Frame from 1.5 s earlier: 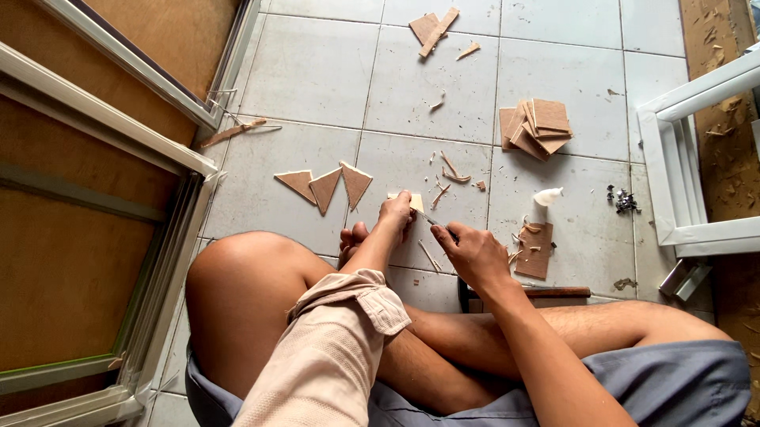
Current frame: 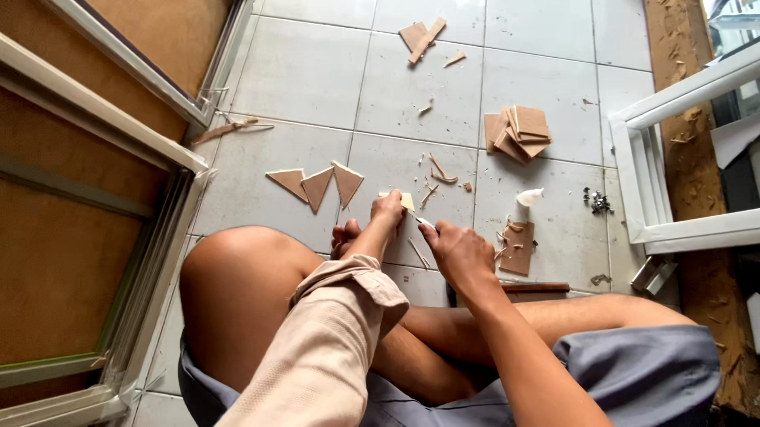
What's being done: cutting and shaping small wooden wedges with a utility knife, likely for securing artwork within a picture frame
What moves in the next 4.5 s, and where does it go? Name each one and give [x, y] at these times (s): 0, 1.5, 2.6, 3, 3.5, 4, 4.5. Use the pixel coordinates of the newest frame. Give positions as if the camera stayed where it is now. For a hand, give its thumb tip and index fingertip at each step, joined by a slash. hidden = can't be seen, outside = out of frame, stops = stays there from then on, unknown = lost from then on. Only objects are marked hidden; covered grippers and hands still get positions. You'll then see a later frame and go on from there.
utility knife: [423, 223] [415, 217] [426, 219] [421, 218] [421, 209] [415, 206] [454, 202]
plywood triangle: [401, 199] [402, 203] [401, 201] [400, 201] [400, 201] [401, 201] [375, 171]
left hand: [405, 198]/[401, 207] [411, 203]/[403, 210] [404, 198]/[397, 206] [407, 199]/[400, 207] [402, 197]/[395, 205] [402, 197]/[396, 205] [395, 169]/[391, 182]
right hand: [425, 222]/[439, 246] [420, 218]/[427, 244] [423, 217]/[433, 243] [422, 216]/[432, 244] [422, 202]/[428, 229] [422, 201]/[420, 218] [434, 207]/[446, 221]

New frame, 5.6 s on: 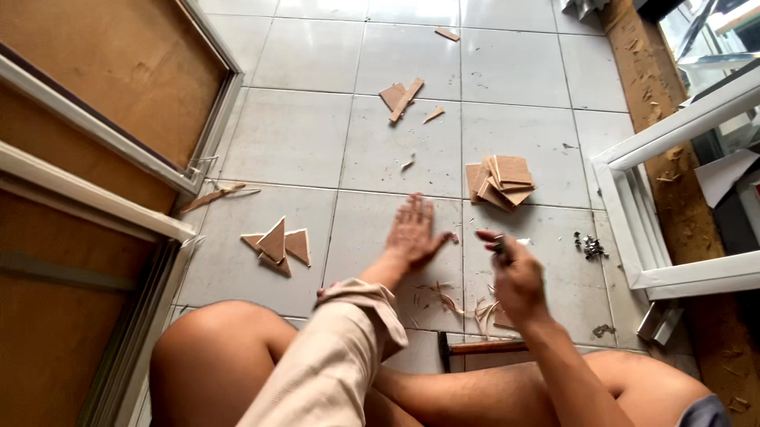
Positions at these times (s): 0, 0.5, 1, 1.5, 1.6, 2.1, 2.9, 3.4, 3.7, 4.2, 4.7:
utility knife: [501, 247] [543, 158] [528, 165] [516, 165] [515, 167] [428, 199] [408, 213] [405, 216] [405, 215] [406, 215] [408, 228]
plywood piece: [513, 170] [513, 170] [510, 173] [499, 175] [500, 178] [417, 223] [399, 218] [401, 215] [402, 215] [401, 214] [406, 220]
wood shavings: [451, 305] [428, 316] stops
left hand: [453, 232]/[431, 204] [464, 296]/[461, 280] [365, 219]/[358, 210] [365, 209]/[359, 207] [364, 210]/[360, 207] [372, 226]/[374, 211] [393, 238]/[392, 231] stops
right hand: [498, 259]/[480, 231] [527, 171]/[535, 170] [503, 187]/[531, 170] [488, 186]/[525, 173] [489, 191]/[526, 171] [427, 211]/[426, 198] [398, 221]/[411, 231] [400, 218]/[412, 227] [400, 220]/[413, 229] [402, 219]/[416, 227] [399, 236]/[413, 248]

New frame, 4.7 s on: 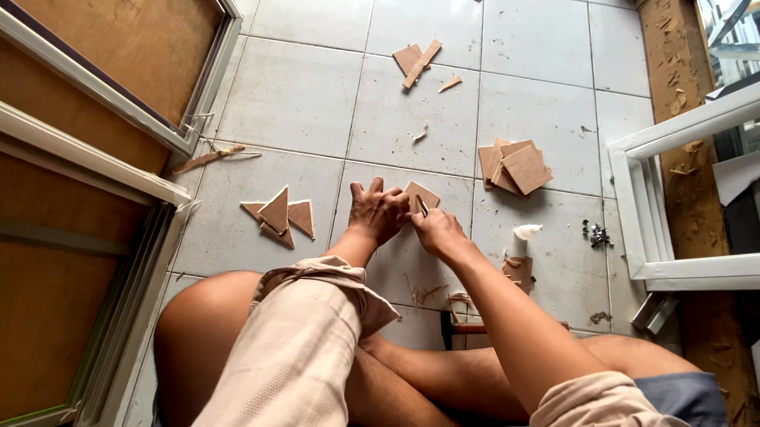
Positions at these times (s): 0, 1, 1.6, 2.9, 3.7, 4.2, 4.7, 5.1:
utility knife: [423, 208] [461, 247] [429, 201] [425, 220] [491, 235] [474, 224] [493, 236] [489, 236]
plywood piece: [420, 199] [427, 189] [416, 204] [424, 205] [440, 215] [441, 233] [454, 236] [450, 236]
left hand: [407, 215]/[402, 205] [418, 186]/[413, 187] [404, 219]/[405, 216] [414, 220]/[402, 212] [431, 201]/[438, 196] [427, 233]/[427, 229] [445, 227]/[443, 225] [433, 227]/[439, 224]
right hand: [414, 216]/[425, 229] [450, 250]/[444, 256] [422, 208]/[428, 219] [420, 227]/[431, 241] [459, 235]/[473, 219] [446, 231]/[456, 229] [469, 231]/[474, 232] [468, 232]/[469, 230]

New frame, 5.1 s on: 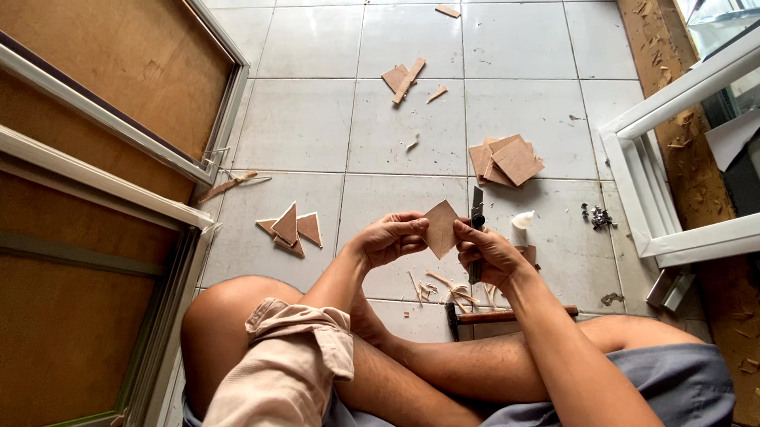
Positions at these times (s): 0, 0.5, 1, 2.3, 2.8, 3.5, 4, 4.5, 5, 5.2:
utility knife: [476, 224] [472, 214] [487, 218] [448, 230] [440, 242] [453, 237] [427, 212] [430, 221] [439, 243] [440, 248]
plywood piece: [441, 229] [439, 224] [444, 217] [426, 221] [428, 227] [425, 233] [419, 216] [419, 217] [422, 224] [421, 225]
plywood triangle: hidden hidden [461, 212] hidden hidden [363, 211] stops
left hand: [423, 222]/[430, 219] [432, 223]/[430, 229] [439, 210]/[443, 207] [418, 222]/[419, 220] [427, 226]/[423, 231] [417, 243]/[421, 220] [418, 232]/[416, 225] [421, 232]/[411, 228] stops
right hand: [456, 223]/[457, 221] [444, 225]/[453, 224] [468, 211]/[467, 211] [443, 234]/[447, 240] [432, 246]/[444, 263] [446, 242]/[449, 255] [422, 219]/[430, 233] [436, 243]/[436, 236] [436, 247]/[448, 264] [436, 254]/[448, 269]

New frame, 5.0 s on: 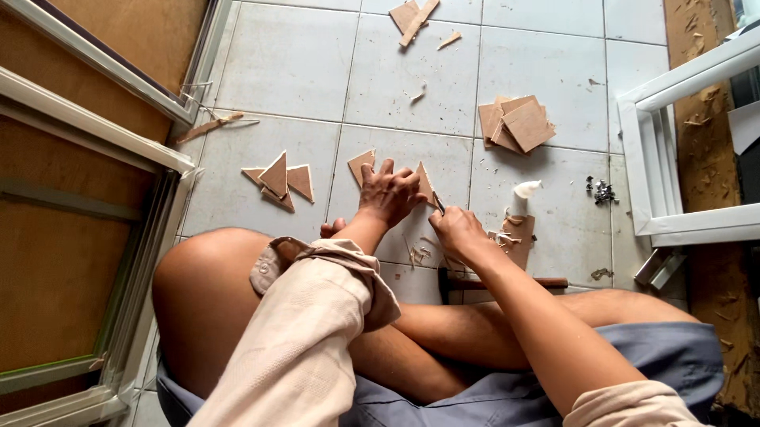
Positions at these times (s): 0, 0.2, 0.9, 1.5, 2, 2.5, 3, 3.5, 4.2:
utility knife: [439, 206] [440, 211] [443, 223] [465, 211] [461, 197] [479, 194] [474, 190] [467, 195] [438, 209]
plywood piece: [424, 185] [423, 186] [425, 187] [429, 191] [431, 181] [437, 171] [430, 179] [421, 177] [408, 188]
left hand: [422, 197]/[411, 192] [421, 196]/[410, 193] [419, 198]/[412, 192] [432, 205]/[417, 199] [430, 174]/[424, 158] [429, 160]/[430, 146] [427, 169]/[427, 155] [430, 174]/[434, 200] [407, 186]/[395, 197]
right hand: [437, 210]/[446, 228] [436, 217]/[446, 233] [435, 231]/[446, 244] [446, 217]/[458, 232] [439, 198]/[440, 195] [460, 185]/[458, 186] [453, 182]/[451, 189] [435, 192]/[440, 196] [440, 204]/[438, 221]

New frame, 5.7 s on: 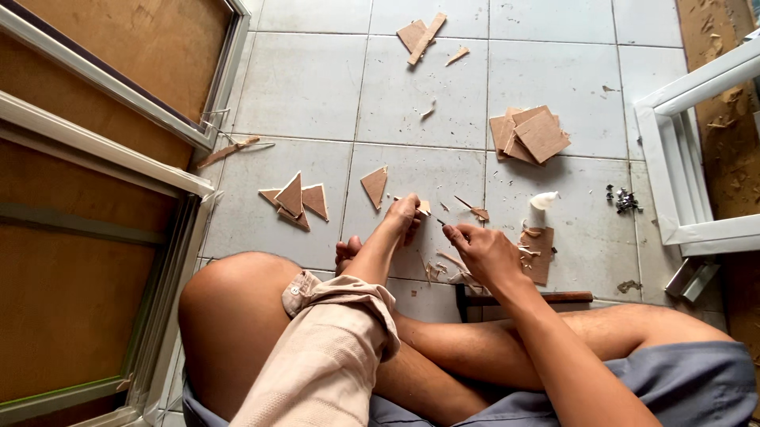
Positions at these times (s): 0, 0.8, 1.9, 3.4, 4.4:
utility knife: [445, 227] [441, 223] [436, 212] [450, 230] [448, 240]
left hand: [419, 200]/[413, 210] [418, 203]/[416, 213] [417, 201]/[419, 213] [421, 207]/[430, 221] [426, 218]/[431, 231]
right hand: [448, 219]/[455, 247] [444, 220]/[454, 247] [436, 210]/[444, 230] [452, 227]/[461, 243] [451, 238]/[457, 255]

